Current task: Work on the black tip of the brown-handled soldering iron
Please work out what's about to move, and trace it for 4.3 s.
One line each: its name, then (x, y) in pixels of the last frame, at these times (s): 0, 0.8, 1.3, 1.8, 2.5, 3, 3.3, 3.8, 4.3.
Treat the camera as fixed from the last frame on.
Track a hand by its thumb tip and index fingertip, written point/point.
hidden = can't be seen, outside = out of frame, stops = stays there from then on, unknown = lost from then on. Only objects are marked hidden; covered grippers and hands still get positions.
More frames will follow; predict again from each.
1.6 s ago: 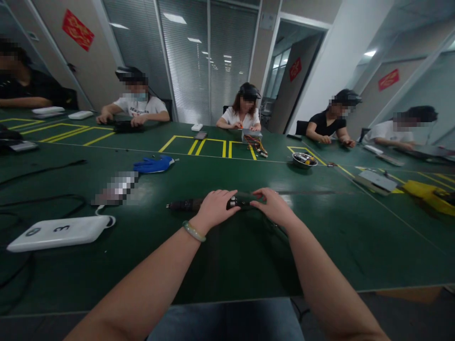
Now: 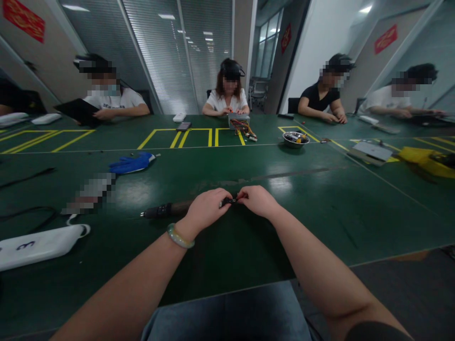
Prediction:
brown-handled black corded soldering iron: (191, 207) (188, 207) (189, 207) (265, 188) (359, 200) (352, 197) (345, 188) stops
left hand: (230, 205)/(232, 199) (229, 205)/(231, 199) (231, 205)/(237, 196) (233, 216)/(241, 214) stops
right hand: (240, 201)/(238, 201) (236, 199)/(234, 192) (235, 197)/(233, 196) (302, 193)/(300, 192) (394, 232)/(400, 244) (367, 207)/(396, 207) (350, 192)/(362, 196) (352, 192)/(366, 195) (351, 191)/(366, 198)

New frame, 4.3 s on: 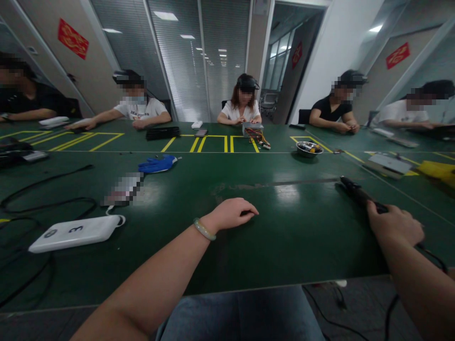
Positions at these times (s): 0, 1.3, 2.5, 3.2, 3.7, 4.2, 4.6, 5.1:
brown-handled black corded soldering iron: (363, 197) (270, 190) (222, 199) (215, 200) stops
left hand: (254, 215)/(260, 215) (255, 208)/(264, 189) (246, 205)/(245, 192) (249, 203)/(250, 197) stops
right hand: (369, 201)/(385, 209) (278, 186)/(275, 190) (273, 207)/(275, 207) (265, 202)/(265, 203) (263, 198)/(264, 198) (257, 204)/(257, 203) stops

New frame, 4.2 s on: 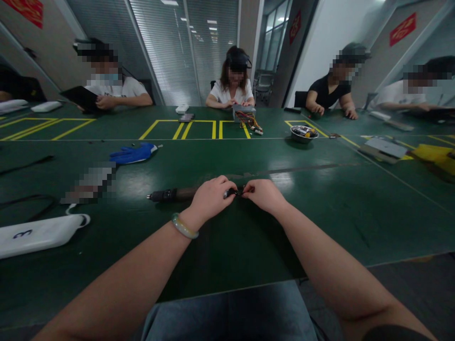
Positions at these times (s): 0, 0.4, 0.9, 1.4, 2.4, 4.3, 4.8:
left hand: (235, 195)/(236, 190) (234, 195)/(237, 188) (234, 195)/(237, 190) (234, 196)/(236, 190) (234, 195)/(236, 189) (240, 207)/(252, 204) (241, 207)/(251, 206)

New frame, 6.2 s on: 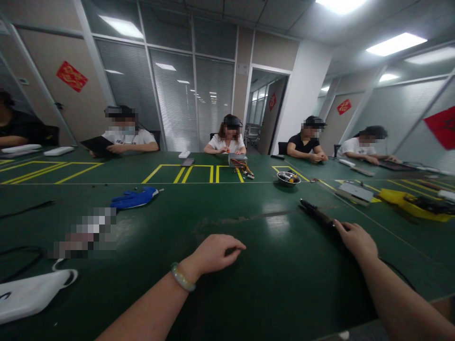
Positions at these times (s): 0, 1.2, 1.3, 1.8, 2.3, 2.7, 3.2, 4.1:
brown-handled black corded soldering iron: (326, 221) (200, 235) stops
left hand: (239, 254)/(246, 250) (232, 241)/(236, 227) (232, 242)/(236, 228) (230, 242)/(236, 232) (229, 242)/(237, 234) stops
right hand: (335, 222)/(339, 226) (257, 265)/(254, 254) (255, 264)/(255, 257) (250, 230)/(251, 228) (249, 240)/(247, 238) (243, 240)/(241, 238) (240, 239)/(239, 237) (241, 237)/(240, 225)

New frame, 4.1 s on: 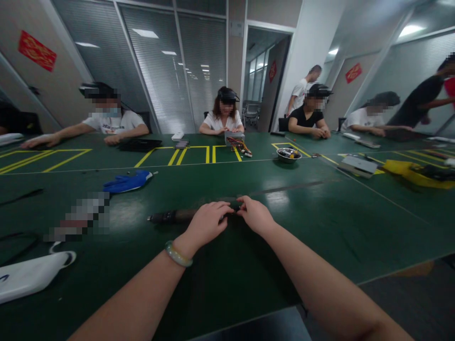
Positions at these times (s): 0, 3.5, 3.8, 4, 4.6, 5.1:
brown-handled black corded soldering iron: (194, 214) hidden (279, 200) (223, 206) (196, 211) (199, 218)
left hand: (226, 219)/(234, 213) (233, 222)/(244, 218) (234, 222)/(244, 209) (233, 220)/(235, 198) (228, 213)/(226, 198) (235, 221)/(229, 210)

